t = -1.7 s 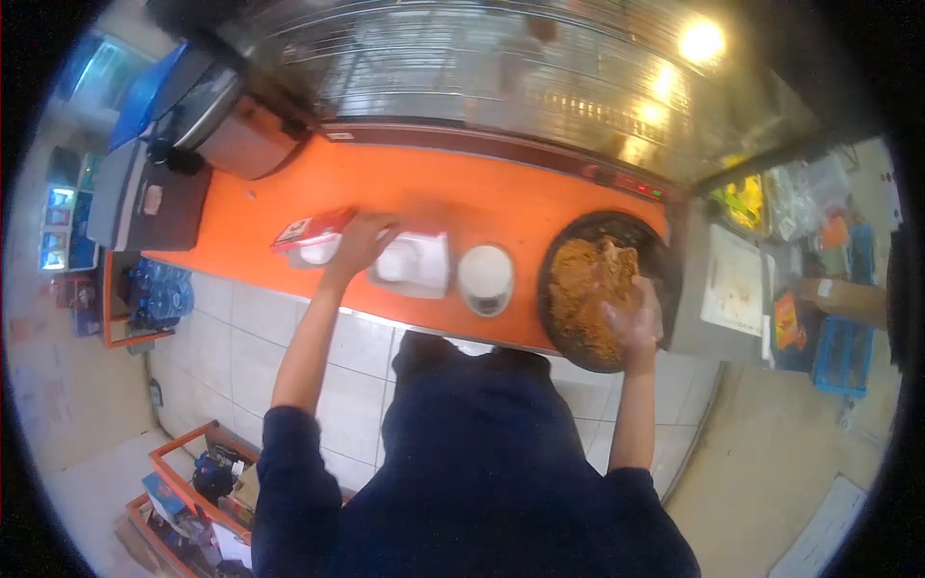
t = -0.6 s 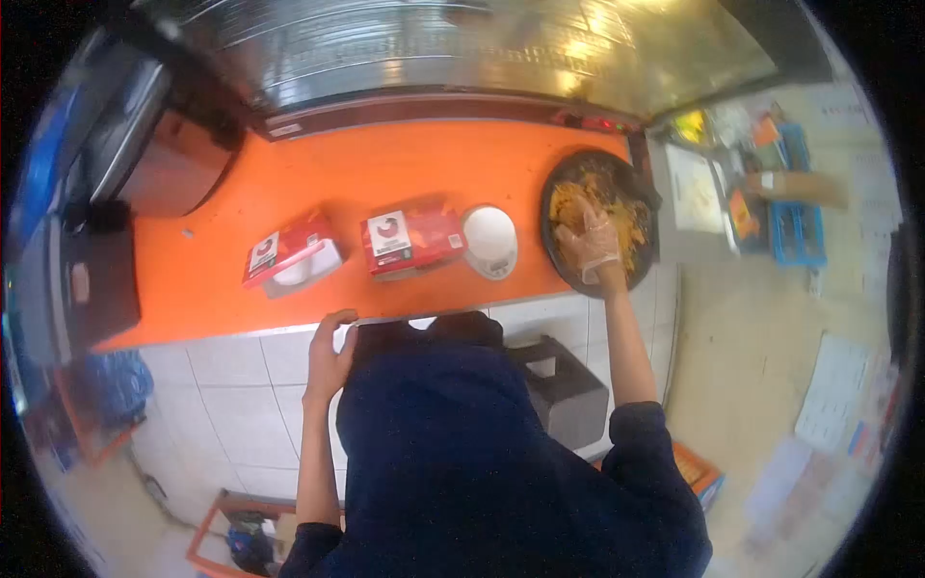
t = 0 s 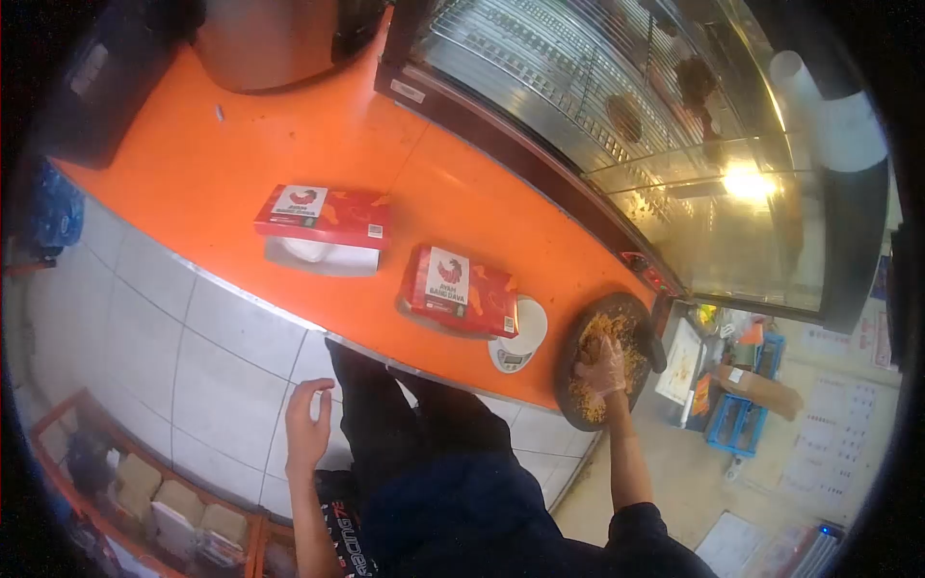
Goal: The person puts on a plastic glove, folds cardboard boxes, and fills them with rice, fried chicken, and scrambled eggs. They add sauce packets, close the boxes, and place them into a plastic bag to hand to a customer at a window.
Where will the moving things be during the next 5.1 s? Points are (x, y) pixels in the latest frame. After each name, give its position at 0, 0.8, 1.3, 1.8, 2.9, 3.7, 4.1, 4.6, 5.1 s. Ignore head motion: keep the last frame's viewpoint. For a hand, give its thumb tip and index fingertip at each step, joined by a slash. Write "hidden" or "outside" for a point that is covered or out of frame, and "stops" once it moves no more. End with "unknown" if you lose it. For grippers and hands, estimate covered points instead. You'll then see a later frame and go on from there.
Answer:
red cardboard meal box: (461, 292) (461, 292) (461, 292) (461, 292) (453, 287) (637, 501) (695, 490) (704, 410) (706, 366)
red cardboard meal box: (324, 228) (328, 221) (323, 208) (336, 230) (343, 241) (564, 442) (660, 452) (672, 392) (676, 363)
fried chicken piece: (594, 344) (586, 319) (348, 221) hidden hidden hidden hidden hidden hidden
white paper order receipt: (835, 121) (835, 121) (835, 121) (835, 121) (835, 121) (835, 121) (835, 121) (844, 190) (724, 374)
sliding glass warmer door: (672, 210) (672, 210) (672, 210) (672, 210) (672, 210) (666, 179) (627, 97) (650, 128) (650, 128)
left hand: (327, 393)/(330, 387) (286, 176)/(289, 165) (287, 160)/(293, 159) (293, 219)/(283, 184) (280, 238)/(291, 202) (664, 147)/(666, 160) (584, 39)/(591, 56) (868, 263)/(878, 226) (740, 390)/(746, 372)
right hand: (582, 367)/(600, 333) (596, 339)/(598, 285) (332, 226)/(345, 190) (326, 259)/(336, 226) (374, 318)/(378, 304) (585, 522)/(584, 525) (673, 490)/(669, 494) (696, 408)/(695, 410) (693, 374)/(695, 374)

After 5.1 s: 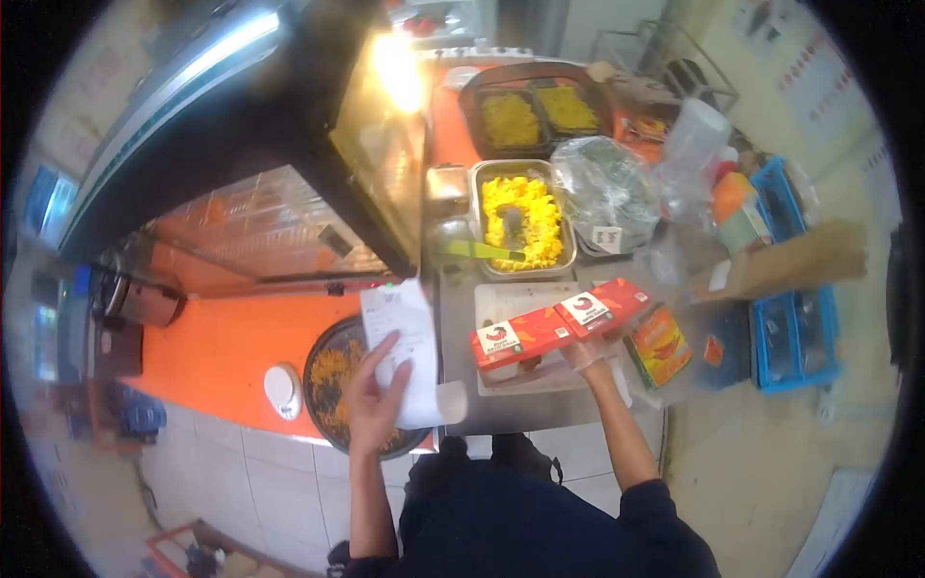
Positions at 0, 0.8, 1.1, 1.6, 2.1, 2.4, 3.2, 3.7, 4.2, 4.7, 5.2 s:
white paper order receipt: (403, 351) (443, 248) (446, 258) (442, 304) (467, 318) (476, 290) (450, 285) (442, 295) (441, 301) stops
small metal scoop cup: (512, 220) (508, 214) (507, 186) (505, 203) (536, 214) (556, 312) (516, 183) (514, 195) (509, 184) (516, 220) (513, 225)
left hand: (410, 368)/(396, 335) (463, 265)/(414, 221) (462, 268)/(422, 229) (437, 314)/(417, 279) (488, 361)/(493, 330) (479, 308)/(476, 299) (455, 314)/(451, 288) (447, 320)/(443, 300) (445, 324)/(441, 305) (443, 327)/(438, 308) (448, 333)/(444, 312)
right hand: (565, 340)/(578, 335) (515, 238)/(519, 208) (520, 213)/(511, 182) (513, 214)/(503, 194) (532, 218)/(536, 219) (547, 312)/(550, 302) (519, 200)/(523, 170) (518, 209)/(517, 192) (509, 198)/(509, 171) (518, 237)/(510, 210) (512, 238)/(512, 216)

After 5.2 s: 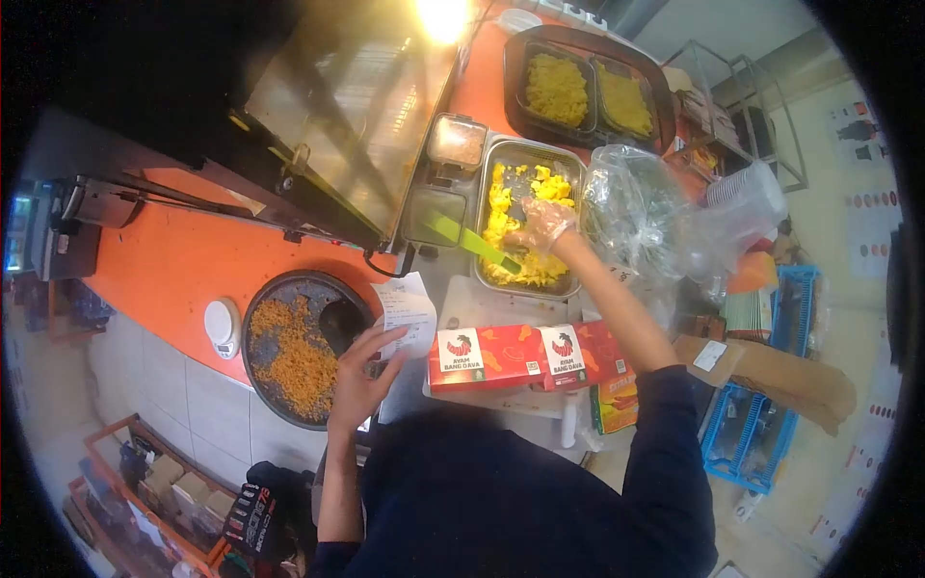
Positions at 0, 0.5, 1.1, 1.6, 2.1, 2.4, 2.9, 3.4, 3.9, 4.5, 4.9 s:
red cardboard meal box: (486, 358) (486, 358) (486, 358) (486, 358) (486, 358) (486, 358) (486, 358) (486, 358) (486, 358) (484, 358) (496, 394)
white paper order receipt: (406, 314) (488, 308) (577, 281) (566, 296) (459, 282) (479, 275) (473, 278) (474, 283) (432, 320) (433, 310) (391, 363)
small metal scoop cup: (519, 214) (538, 208) (598, 343) (617, 330) (522, 199) stops
left hand: (403, 356)/(405, 330) (536, 398)/(536, 357) (581, 319)/(565, 313) (546, 323)/(556, 303) (454, 315)/(441, 272) (475, 312)/(467, 266) (469, 310)/(452, 260) (480, 320)/(456, 249) (448, 404)/(453, 359) (443, 333)/(436, 324) (396, 403)/(396, 380)
right hand: (514, 235)/(523, 209) (523, 218)/(544, 209) (603, 357)/(618, 348) (602, 354)/(650, 331) (636, 253)/(635, 244) (624, 232)/(620, 222) (632, 239)/(634, 224) (641, 262)/(640, 251) (691, 258)/(689, 255) (500, 397)/(495, 383) (569, 396)/(560, 381)

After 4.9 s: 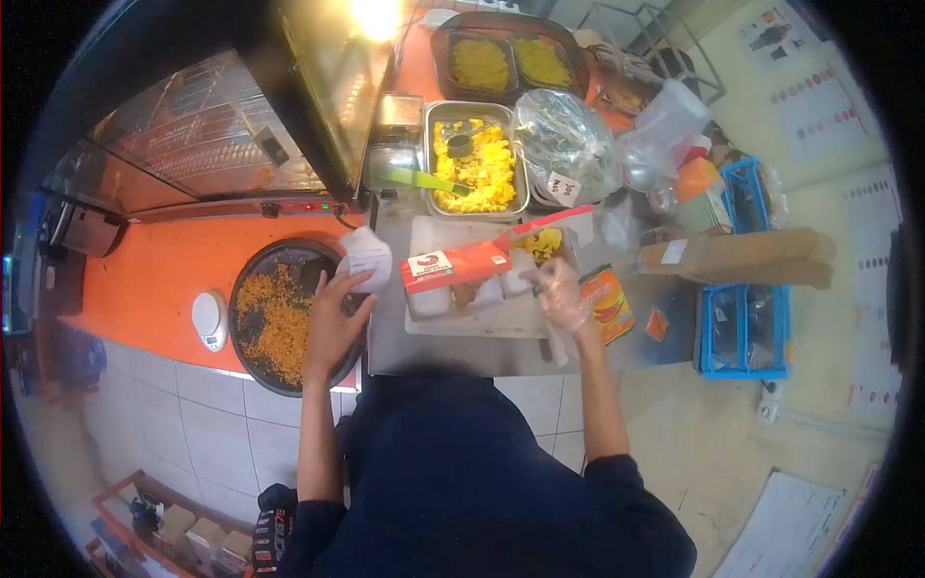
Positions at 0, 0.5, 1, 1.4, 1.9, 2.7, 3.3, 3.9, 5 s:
white paper order receipt: (366, 260) (416, 298) (613, 275) (613, 259) (563, 290) (646, 276) (633, 290) (593, 280) (354, 382)
small clear sauce packets: hidden hidden hidden hidden hidden (754, 351) (764, 353) (694, 315) hidden
left hand: (375, 299)/(372, 279) (410, 306)/(416, 285) (611, 293)/(609, 255) (625, 300)/(605, 252) (576, 310)/(540, 267) (652, 284)/(638, 236) (637, 296)/(625, 247) (599, 311)/(579, 259) (367, 392)/(317, 371)
right hand: (542, 291)/(530, 279) (517, 281)/(516, 262) (669, 355)/(678, 344) (649, 328)/(653, 316) (668, 307)/(672, 294) (748, 354)/(751, 348) (761, 362)/(766, 361) (707, 310)/(699, 303) (542, 282)/(535, 272)

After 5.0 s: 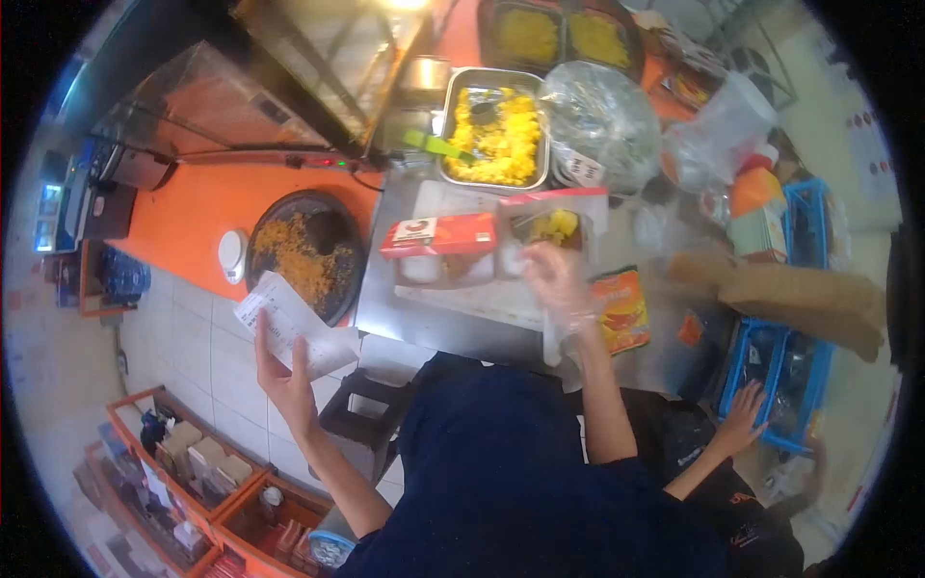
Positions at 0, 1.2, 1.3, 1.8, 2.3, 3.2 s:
red cardboard meal box: (554, 228) (549, 305) (546, 357) outside outside outside
red cardboard meal box: (442, 247) (400, 286) (420, 327) outside outside outside
fried chicken piece: hidden (539, 316) (540, 367) outside outside hidden
white paper order receipt: (293, 327) hidden hidden hidden outside hidden
left hand: (301, 338)/(265, 310) (394, 282)/(397, 262) (454, 317)/(463, 298) outside outside outside
right hand: (521, 267)/(518, 255) (454, 313)/(453, 317) (466, 343)/(472, 335) outside outside outside

